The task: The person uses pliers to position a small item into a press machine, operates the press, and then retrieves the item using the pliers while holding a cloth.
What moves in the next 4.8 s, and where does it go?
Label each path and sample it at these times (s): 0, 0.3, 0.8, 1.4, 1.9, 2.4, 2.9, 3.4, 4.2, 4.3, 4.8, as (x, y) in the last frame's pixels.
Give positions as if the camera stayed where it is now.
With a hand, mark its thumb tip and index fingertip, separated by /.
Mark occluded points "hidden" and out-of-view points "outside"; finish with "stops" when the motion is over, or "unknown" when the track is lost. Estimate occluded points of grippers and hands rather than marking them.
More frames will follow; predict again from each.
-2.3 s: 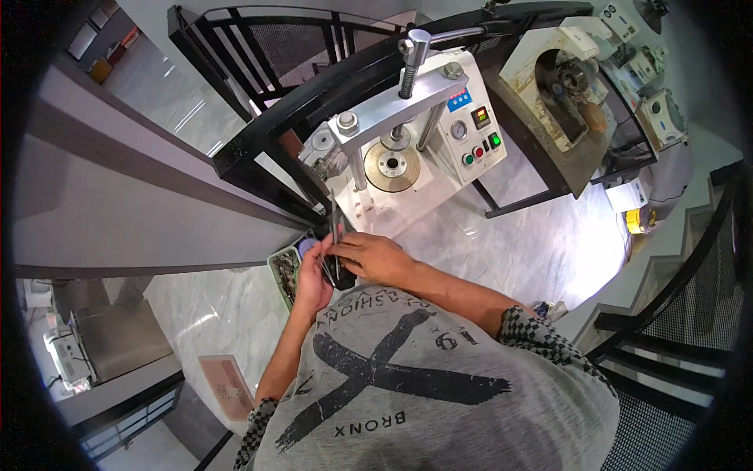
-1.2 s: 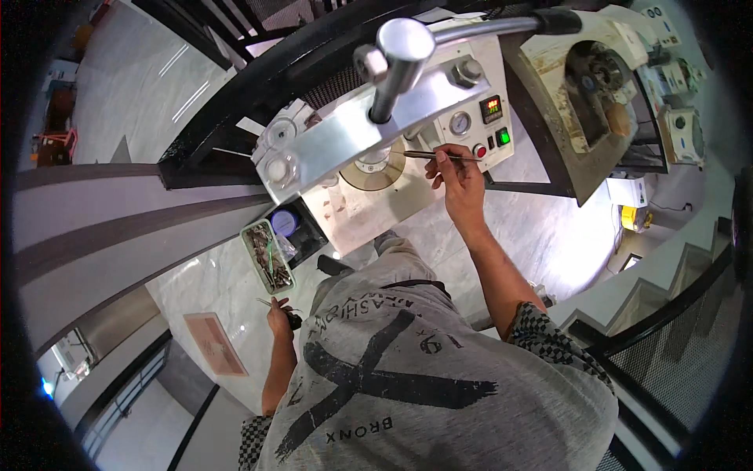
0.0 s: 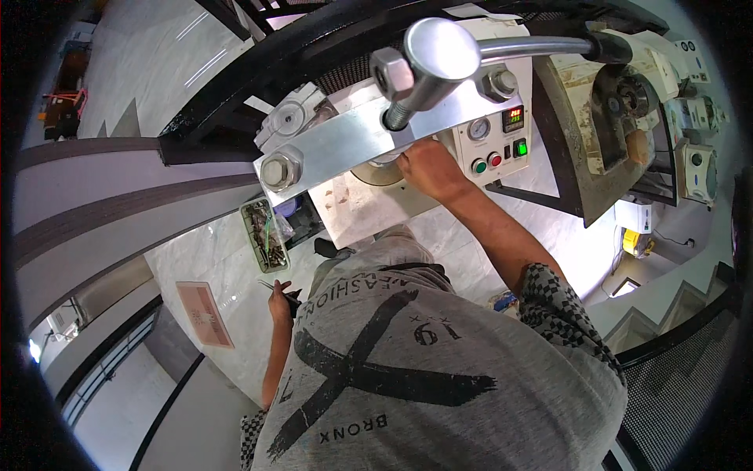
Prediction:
flat metal knife: (393, 159) hidden hidden hidden hidden hidden hidden (432, 156) (371, 244) (323, 247) (312, 236)
metal tweezers: (271, 287) (269, 289) (268, 288) (269, 287) (270, 287) (268, 288) (270, 288) (290, 278) (345, 249) (341, 250) (321, 253)
black cloth: (293, 301) (293, 302) (291, 304) (293, 303) (292, 301) (292, 302) (295, 301) (296, 287) (354, 269) (348, 272) (321, 285)
left hand: (275, 279)/(290, 283) (275, 281)/(290, 283) (273, 281)/(288, 284) (274, 279)/(290, 281) (273, 280)/(290, 283) (274, 281)/(289, 284) (274, 279)/(292, 282) (279, 260)/(290, 266) (359, 279)/(358, 259) (358, 270)/(359, 258) (320, 267)/(327, 263)
right hand: (397, 158)/(403, 155) (396, 159)/(402, 155) (401, 157)/(404, 149) (398, 153)/(404, 148) (399, 156)/(404, 155) (400, 156)/(407, 152) (401, 155)/(407, 150) (441, 154)/(439, 148) (394, 276)/(381, 261) (366, 280)/(354, 267) (333, 268)/(333, 250)

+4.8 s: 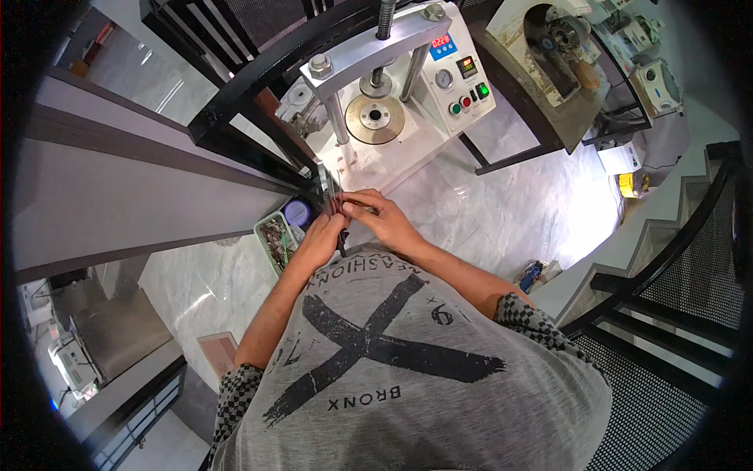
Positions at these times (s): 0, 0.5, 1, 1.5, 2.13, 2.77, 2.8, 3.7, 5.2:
flat metal knife: (327, 192) (322, 194) (340, 192) (338, 194) (340, 199) (327, 188) (327, 188) (324, 188) (339, 165)
metal tweezers: (338, 203) (385, 179) (367, 174) (359, 177) (363, 181) (369, 176) (370, 176) (374, 173) (329, 228)
black cloth: (342, 240) (337, 245) (342, 236) (339, 235) (325, 227) (312, 220) (313, 220) (311, 215) (342, 222)
left hand: (339, 217)/(344, 219) (340, 208)/(340, 210) (338, 206)/(343, 211) (334, 203)/(338, 211) (337, 211)/(339, 217) (327, 205)/(324, 200) (328, 206)/(324, 200) (324, 205)/(318, 191) (311, 196)/(335, 185)
right hand: (352, 207)/(348, 197) (382, 169)/(379, 170) (376, 176)/(370, 181) (367, 180)/(362, 191) (369, 183)/(368, 194) (375, 173)/(375, 189) (375, 174)/(376, 189) (382, 176)/(379, 190) (350, 204)/(331, 193)

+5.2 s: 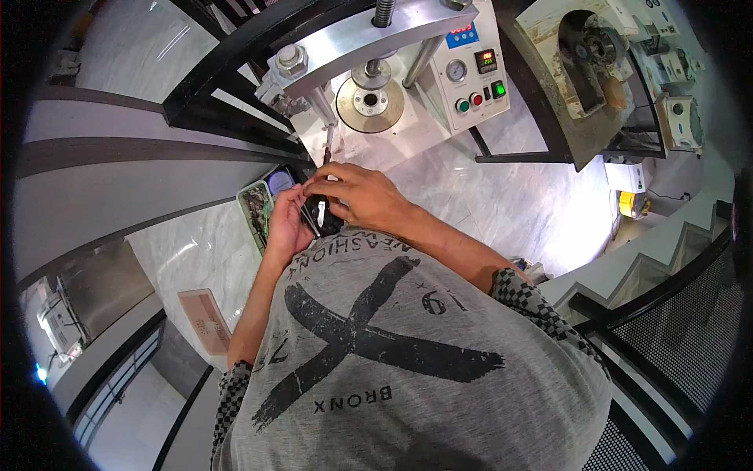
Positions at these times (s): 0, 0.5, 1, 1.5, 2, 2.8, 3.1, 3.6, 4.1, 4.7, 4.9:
flat metal knife: (326, 159) (356, 165) (425, 110) (411, 89) (396, 100) (373, 116) (373, 115) (376, 116) hidden hidden hidden
metal tweezers: (309, 221) (298, 224) (248, 257) (280, 310) (271, 287) (272, 300) stops
black cloth: (324, 217) (319, 212) (278, 266) (285, 282) (292, 296) (293, 307) stops
left hand: (293, 186)/(321, 176) (291, 188)/(325, 170) (251, 249)/(265, 241) (285, 299)/(301, 299) (277, 280)/(294, 283) (278, 290)/(294, 292) stops
right hand: (333, 203)/(314, 191) (378, 167)/(370, 156) (445, 88)/(435, 93) (417, 82)/(415, 84) (384, 99)/(391, 97) (377, 106)/(378, 99) (377, 107)/(377, 97) (380, 110)/(379, 99) (380, 107)/(378, 97) (378, 109)/(384, 105) (379, 109)/(385, 104)

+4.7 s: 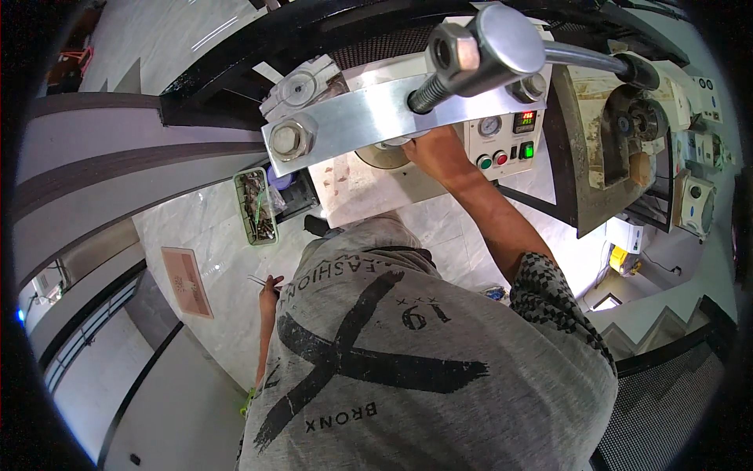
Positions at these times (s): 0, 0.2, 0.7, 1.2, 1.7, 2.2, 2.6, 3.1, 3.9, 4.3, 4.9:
flat metal knife: hidden hidden hidden hidden hidden hidden hidden (400, 166) (259, 234) (285, 233) (313, 212)
metal tweezers: (260, 281) (259, 284) (259, 280) (260, 280) (259, 281) (260, 278) (257, 273) (244, 243) (290, 251) (300, 260) (369, 204)
black cloth: (278, 291) (277, 293) (278, 291) (279, 289) (278, 291) (279, 288) (276, 277) (271, 257) (290, 269) (306, 287) (309, 263)
left hand: (266, 277)/(281, 279) (266, 278)/(280, 277) (269, 275)/(281, 277) (266, 274)/(282, 275) (266, 275)/(281, 276) (268, 273)/(282, 274) (270, 277)/(265, 270) (249, 239)/(242, 230) (277, 244)/(295, 231) (303, 263)/(308, 266) (310, 229)/(311, 235)
right hand: (402, 137)/(408, 132) (403, 137)/(410, 132) (401, 138)/(406, 130) (400, 139)/(409, 135) (400, 136)/(406, 130) (404, 136)/(411, 132) (403, 136)/(411, 131) (428, 163)/(412, 164) (304, 249)/(296, 238) (310, 222)/(293, 225) (373, 209)/(367, 210)

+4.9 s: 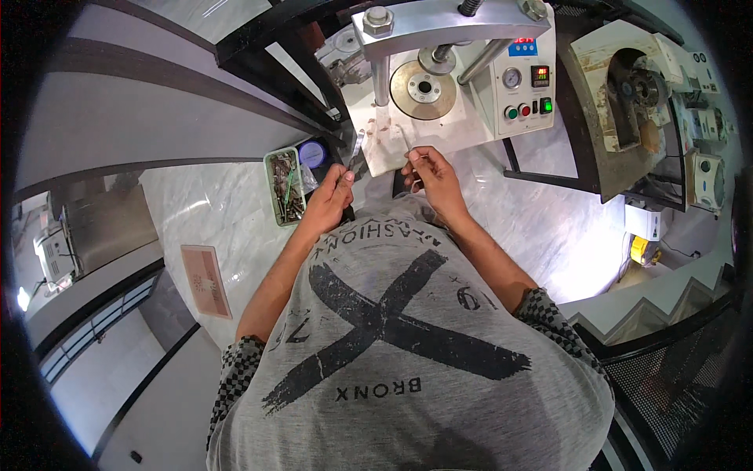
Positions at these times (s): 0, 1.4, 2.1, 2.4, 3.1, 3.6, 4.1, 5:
black cloth: (347, 213) (332, 190) hidden hidden hidden hidden hidden (333, 179)
left hand: (351, 175)/(350, 186) (347, 177)/(344, 178) (350, 172)/(348, 157) (351, 169)/(350, 153) (349, 171)/(350, 155) (347, 174)/(348, 158) stops
right hand: (413, 153)/(406, 158) (407, 155)/(400, 171) (402, 168)/(415, 175) (418, 152)/(415, 157) (408, 157)/(402, 173) (410, 155)/(407, 174) (410, 156)/(411, 172) (411, 155)/(414, 164)

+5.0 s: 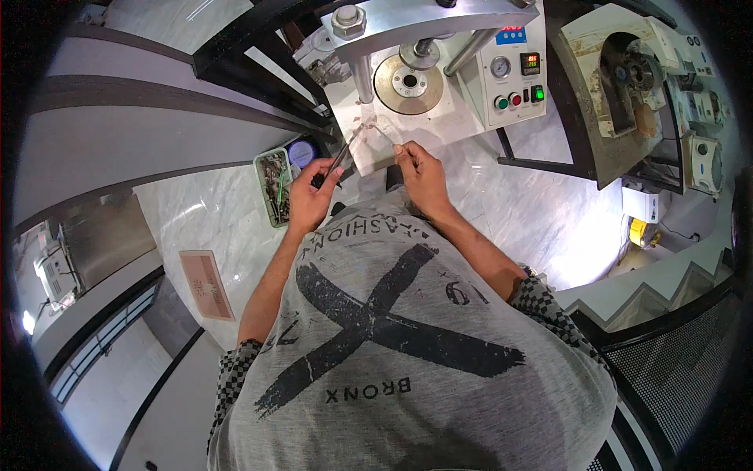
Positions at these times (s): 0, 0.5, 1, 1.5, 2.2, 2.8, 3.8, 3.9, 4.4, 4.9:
flat metal knife: (342, 153) (346, 149) (349, 153) (349, 154) (347, 151) (350, 156) (331, 146) (323, 142) (363, 141) (361, 142)
metal tweezers: (388, 141) (384, 144) (384, 143) (384, 141) (387, 141) (384, 142) (396, 139) (396, 156) (328, 157) (319, 153)
black cloth: (319, 180) (320, 182) (323, 182) (322, 184) (320, 183) (324, 185) (314, 184) (309, 183) (339, 199) (338, 200)
left hand: (339, 171)/(334, 163) (342, 169)/(342, 165) (345, 170)/(346, 166) (344, 169)/(351, 170) (342, 170)/(344, 169) (344, 177)/(344, 172) (332, 174)/(327, 155) (325, 170)/(321, 153) (340, 185)/(343, 160) (328, 178)/(341, 161)
right hand: (397, 152)/(401, 160) (395, 149)/(392, 168) (393, 149)/(395, 163) (398, 150)/(400, 160) (398, 148)/(398, 165) (394, 148)/(394, 163) (404, 142)/(406, 165) (397, 144)/(391, 164) (336, 178)/(341, 165) (348, 186)/(336, 167)

